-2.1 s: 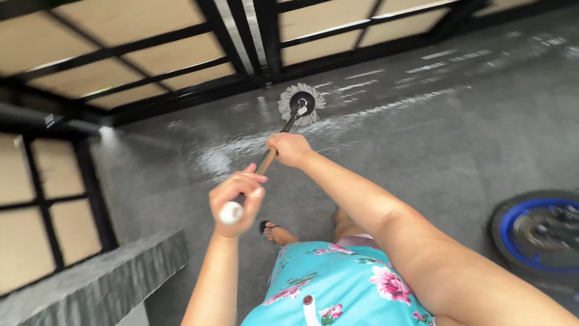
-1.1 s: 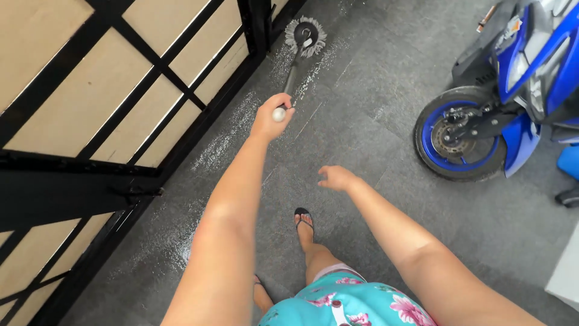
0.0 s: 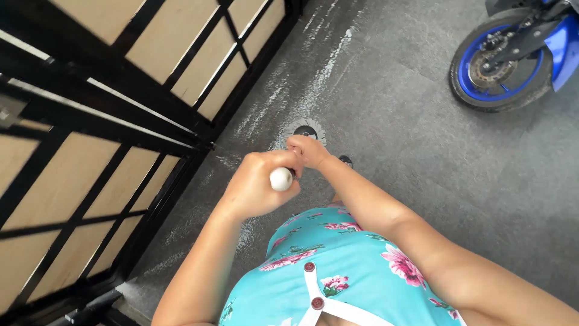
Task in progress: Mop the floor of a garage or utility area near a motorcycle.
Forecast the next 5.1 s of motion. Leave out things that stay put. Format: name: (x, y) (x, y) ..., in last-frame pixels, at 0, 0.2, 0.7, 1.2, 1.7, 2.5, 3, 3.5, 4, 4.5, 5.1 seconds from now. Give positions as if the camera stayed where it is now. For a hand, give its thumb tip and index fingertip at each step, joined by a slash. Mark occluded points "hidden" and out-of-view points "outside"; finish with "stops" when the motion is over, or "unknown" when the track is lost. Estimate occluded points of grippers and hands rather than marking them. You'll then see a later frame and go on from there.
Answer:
spin mop with round white head: (300, 145) (321, 118) (376, 12) outside (371, 15) (349, 150) (407, 92) outside outside outside outside
left hand: (296, 185)/(299, 171) (322, 163)/(319, 153) (395, 44)/(396, 36) outside (353, 59)/(352, 54) (357, 185)/(353, 175) (396, 104)/(399, 95) outside outside outside outside
right hand: (292, 153)/(293, 150) (309, 142)/(311, 135) (364, 53)/(366, 36) (402, 121)/(405, 116) (369, 121)/(371, 111) (335, 154)/(337, 150) (381, 111)/(386, 99) (366, 31)/(366, 28) outside outside outside

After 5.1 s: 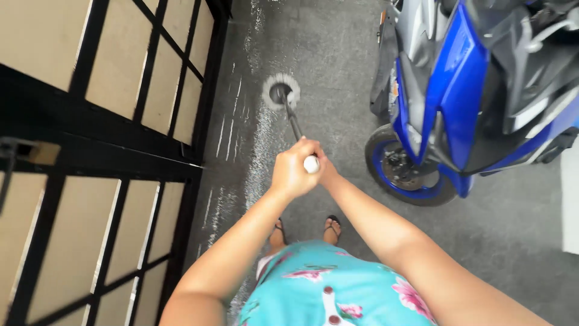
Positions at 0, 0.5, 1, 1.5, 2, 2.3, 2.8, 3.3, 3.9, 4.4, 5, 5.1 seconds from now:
spin mop with round white head: (291, 116) (352, 156) (348, 108) (254, 59) (244, 32) (295, 93) (310, 176) (237, 105) (219, 57) (274, 153) (304, 275) (297, 307)
left hand: (324, 158)/(319, 154) (388, 214)/(386, 203) (335, 135)/(335, 129) (260, 89)/(254, 84) (264, 76)/(260, 72) (317, 115)/(312, 114) (379, 204)/(367, 217) (269, 122)/(263, 127) (244, 89)/(239, 88) (298, 175)/(292, 180) outside outside
right hand: (298, 165)/(299, 145) (338, 163)/(334, 157) (337, 125)/(334, 122) (261, 93)/(262, 94) (291, 108)/(290, 85) (295, 119)/(286, 95) (302, 195)/(307, 190) (249, 133)/(255, 132) (298, 137)/(296, 127) (308, 172)/(296, 158) (301, 268)/(298, 258) (296, 295)/(295, 284)

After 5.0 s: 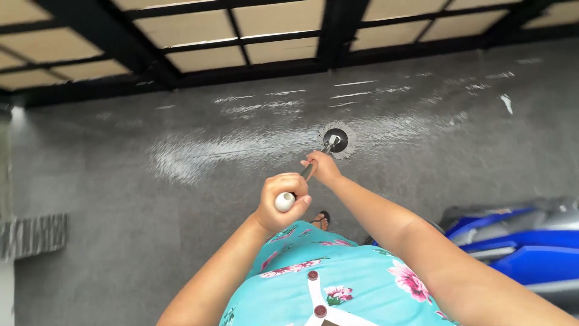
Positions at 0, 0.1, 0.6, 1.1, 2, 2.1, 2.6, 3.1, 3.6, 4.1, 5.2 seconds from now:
spin mop with round white head: (323, 152) (297, 152) (201, 131) (254, 91) (453, 17) (443, 19) (277, 68) (169, 87) (244, 45) (433, 14) (481, 22)
left hand: (308, 200)/(299, 202) (279, 202)/(269, 204) (226, 190)/(212, 192) (255, 100)/(246, 102) (434, 51)/(432, 47) (417, 66)/(414, 62) (252, 64)/(247, 69) (213, 92)/(204, 96) (233, 33)/(227, 35) (472, 5)/(467, 1) (464, 40)/(470, 34)
right hand: (303, 163)/(309, 159) (280, 164)/(287, 161) (221, 155)/(222, 150) (255, 120)/(251, 114) (418, 92)/(433, 68) (398, 86)/(406, 65) (269, 99)/(267, 94) (196, 117)/(195, 116) (241, 83)/(239, 76) (401, 54)/(400, 54) (440, 57)/(457, 49)

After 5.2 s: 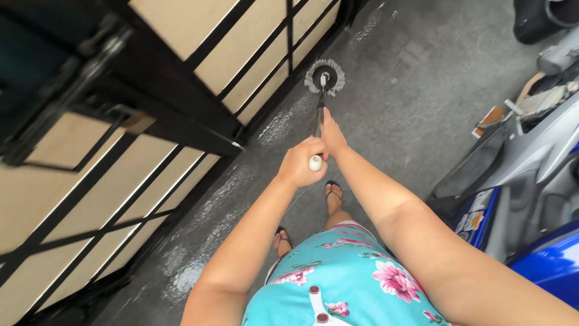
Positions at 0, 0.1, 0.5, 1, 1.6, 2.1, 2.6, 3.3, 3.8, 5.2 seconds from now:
spin mop with round white head: (321, 104) (302, 126) (246, 206) (298, 200) (396, 57) (404, 2) outside outside (425, 85) outside
left hand: (321, 163)/(322, 159) (297, 182)/(297, 178) (239, 237)/(231, 236) (341, 214)/(333, 208) (429, 97)/(432, 87) (426, 25)/(433, 9) (404, 18)/(406, 13) (440, 27)/(442, 19) (506, 95)/(494, 90) (462, 12)/(468, 2)
right hand: (315, 131)/(322, 110) (296, 148)/(302, 121) (237, 197)/(234, 183) (322, 173)/(321, 173) (379, 90)/(376, 85) (380, 42)/(379, 37) (409, 25)/(420, 16) (398, 110)/(401, 103) (409, 94)/(408, 95) (407, 119)/(414, 119)

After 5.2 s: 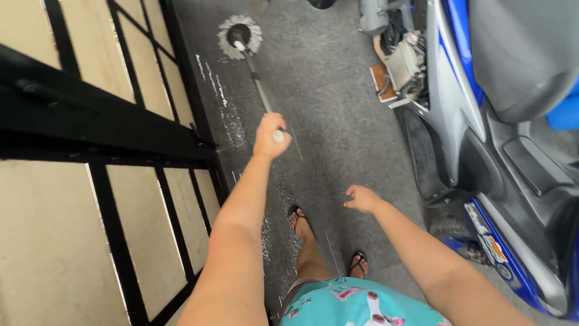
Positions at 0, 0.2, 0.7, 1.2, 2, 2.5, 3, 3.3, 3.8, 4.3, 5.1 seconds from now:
spin mop with round white head: (255, 77) (266, 83) (415, 277) outside (335, 102) (306, 9) outside outside outside outside outside
left hand: (289, 135)/(284, 129) (299, 129)/(293, 125) (481, 283)/(449, 282) outside (374, 130)/(358, 132) (351, 19)/(337, 14) outside outside outside outside outside
right hand: (345, 203)/(348, 191) (352, 209)/(355, 197) (392, 246)/(392, 232) outside (323, 103)/(323, 107) (304, 50)/(303, 31) outside outside outside (226, 13)/(224, 10) (279, 7)/(281, 13)

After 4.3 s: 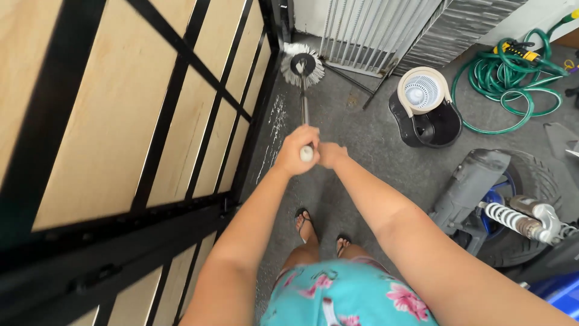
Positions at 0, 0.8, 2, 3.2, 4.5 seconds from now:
spin mop with round white head: (304, 98) (382, 238) (289, 318) (257, 275) (230, 263)
left hand: (315, 153)/(311, 147) outside outside (274, 318)/(268, 325) outside
right hand: (314, 156)/(315, 147) (359, 209)/(358, 212) (285, 282)/(287, 282) (294, 232)/(294, 204) (248, 237)/(247, 237)

